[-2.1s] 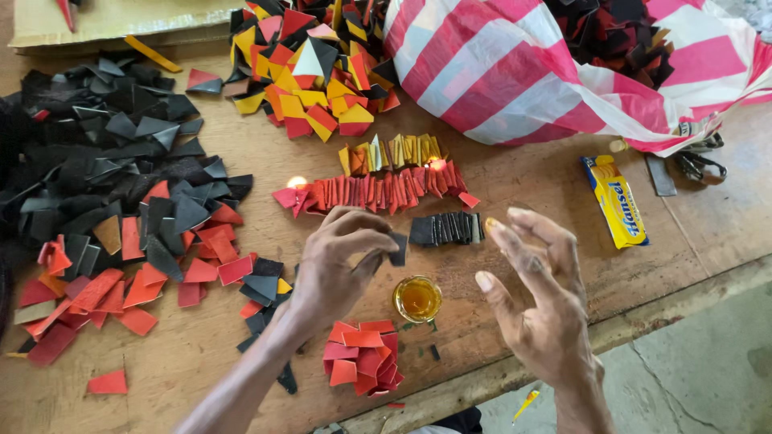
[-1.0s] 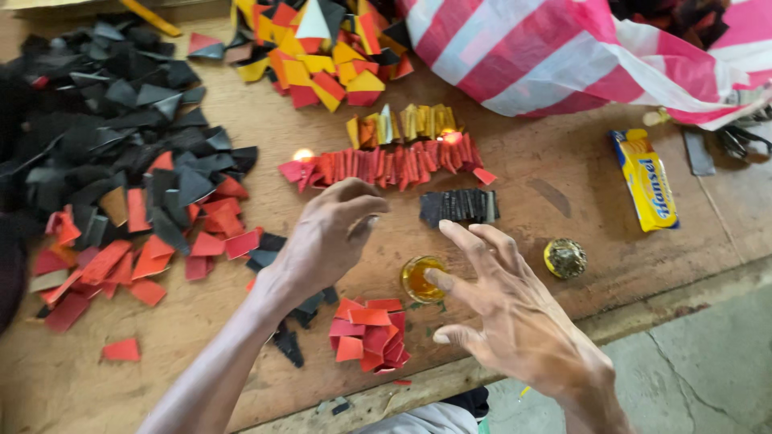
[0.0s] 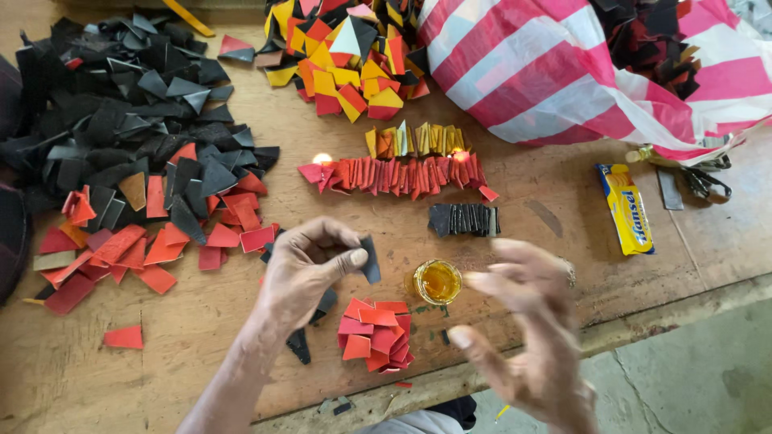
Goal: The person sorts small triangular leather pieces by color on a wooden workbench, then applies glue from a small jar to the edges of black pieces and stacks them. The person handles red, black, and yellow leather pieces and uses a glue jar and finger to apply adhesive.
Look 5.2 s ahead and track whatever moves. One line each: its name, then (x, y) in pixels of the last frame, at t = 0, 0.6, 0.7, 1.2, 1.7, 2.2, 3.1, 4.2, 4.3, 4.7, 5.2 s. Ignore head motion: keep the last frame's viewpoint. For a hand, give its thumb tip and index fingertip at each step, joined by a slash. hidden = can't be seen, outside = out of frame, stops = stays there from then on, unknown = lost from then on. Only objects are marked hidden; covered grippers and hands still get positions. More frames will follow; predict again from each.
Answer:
small black leather piece: (369, 259) (393, 273) (391, 270) (385, 262) (368, 252) (365, 253) (396, 262) (415, 255) (418, 243) (437, 221) (435, 217)
left hand: (362, 255)/(358, 239) (386, 270)/(385, 247) (383, 267)/(378, 244) (380, 260)/(372, 238) (359, 253)/(366, 226) (356, 256)/(356, 235) (383, 261)/(391, 232) (404, 269)/(402, 255) (400, 252)/(405, 243) (417, 230)/(427, 223) (403, 226)/(423, 222)
right hand: (451, 328)/(470, 273) (403, 341)/(412, 260) (404, 344)/(408, 278) (385, 361)/(384, 303) (437, 332)/(435, 278) (446, 324)/(443, 284) (423, 328)/(435, 259) (472, 269)/(507, 209) (480, 277)/(511, 221) (492, 291)/(512, 243) (485, 293)/(502, 247)

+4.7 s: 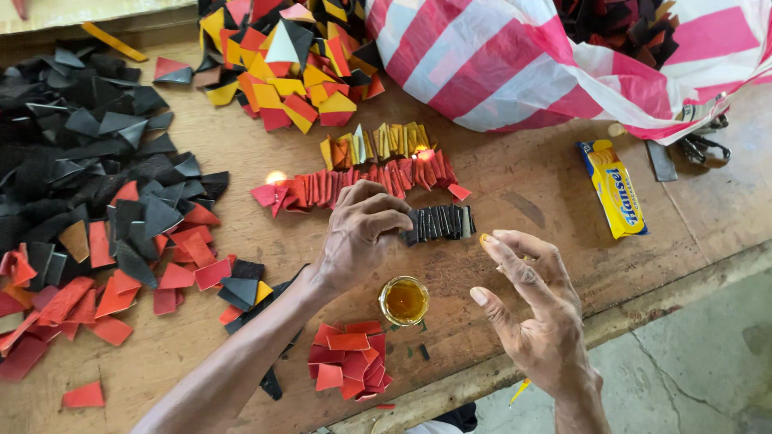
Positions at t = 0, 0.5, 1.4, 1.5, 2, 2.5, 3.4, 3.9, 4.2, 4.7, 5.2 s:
small black leather piece: hidden hidden (292, 267) (304, 281) (349, 288) (366, 296) (351, 274) (361, 269) (366, 281) (360, 276) (383, 249)
left hand: (397, 234)/(405, 225) (380, 232)/(400, 226) (299, 275)/(297, 253) (308, 278)/(306, 259) (356, 284)/(357, 257) (364, 285)/(375, 262) (351, 270)/(361, 237) (360, 261)/(363, 240) (365, 266)/(365, 241) (358, 268)/(369, 241) (377, 255)/(382, 247)
right hand: (475, 293)/(488, 243) (465, 298)/(476, 249) (420, 332)/(417, 294) (426, 335)/(418, 291) (449, 342)/(438, 304) (402, 355)/(395, 273) (401, 344)/(379, 327) (395, 326)/(394, 261) (400, 300)/(391, 254) (395, 309)/(381, 275) (457, 311)/(455, 283)

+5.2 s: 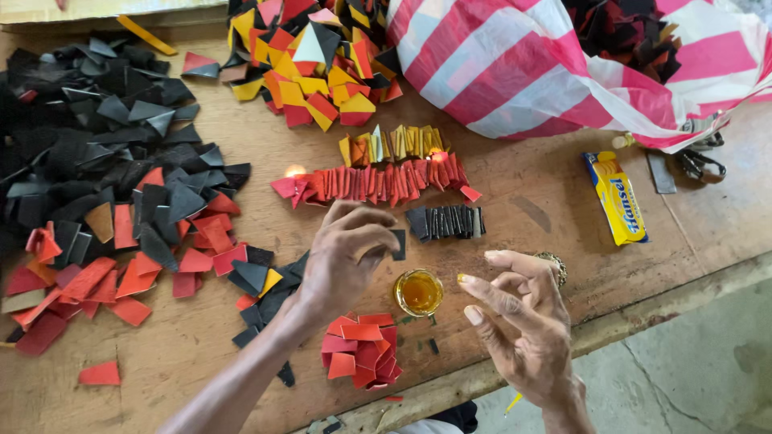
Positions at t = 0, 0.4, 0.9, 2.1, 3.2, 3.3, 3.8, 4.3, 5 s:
small black leather piece: (397, 245) (417, 225) stops
small black leather piece: hidden hidden hidden (337, 259) (373, 282) (375, 286) (363, 271) (380, 272) (375, 278)
left hand: (386, 254)/(391, 246) (402, 236)/(410, 228) (383, 231)/(401, 226) (336, 271)/(328, 265) (365, 277)/(368, 258) (367, 278)/(368, 260) (360, 266)/(364, 236) (378, 270)/(382, 245) (371, 270)/(371, 242)
right hand: (464, 310)/(464, 282) (472, 314)/(477, 280) (456, 340)/(456, 280) (449, 336)/(451, 306) (399, 332)/(396, 272) (397, 335)/(392, 270) (398, 347)/(379, 321) (400, 331)/(421, 261) (414, 311)/(399, 286)

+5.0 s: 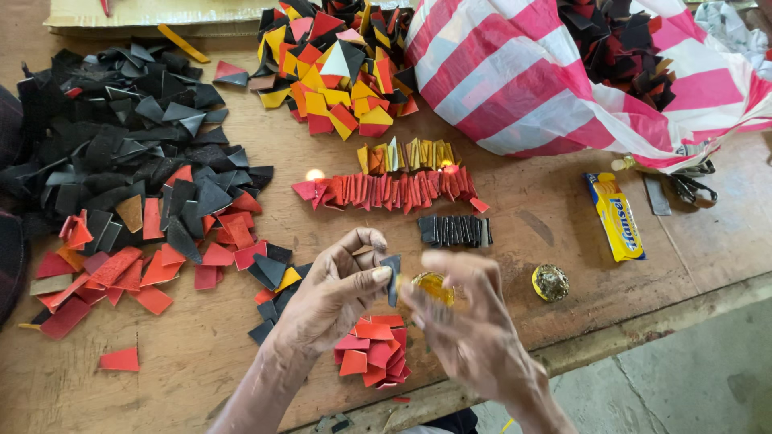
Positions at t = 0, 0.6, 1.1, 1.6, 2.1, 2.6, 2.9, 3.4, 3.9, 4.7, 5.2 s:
small black leather piece: (391, 277) (390, 270) (391, 278) (415, 235) (421, 233) stops
small black leather piece: hidden hidden hidden hidden hidden hidden (311, 277) (325, 257) (387, 276) (379, 264) (399, 271)
left hand: (383, 272)/(383, 247) (379, 265)/(385, 246) (379, 271)/(386, 250) (405, 246)/(408, 240) (398, 252)/(412, 245) (335, 245)/(346, 235) (312, 290)/(308, 264) (317, 257)/(313, 232) (371, 277)/(378, 254) (372, 271)/(381, 240) (388, 271)/(387, 251)
right hand: (422, 316)/(412, 288) (426, 308)/(399, 288) (426, 291)/(399, 269) (475, 324)/(467, 301) (469, 323)/(467, 293) (425, 342)/(422, 298) (439, 337)/(432, 297) (468, 328)/(478, 289) (408, 346)/(412, 270) (431, 337)/(432, 294) (422, 351)/(432, 286)

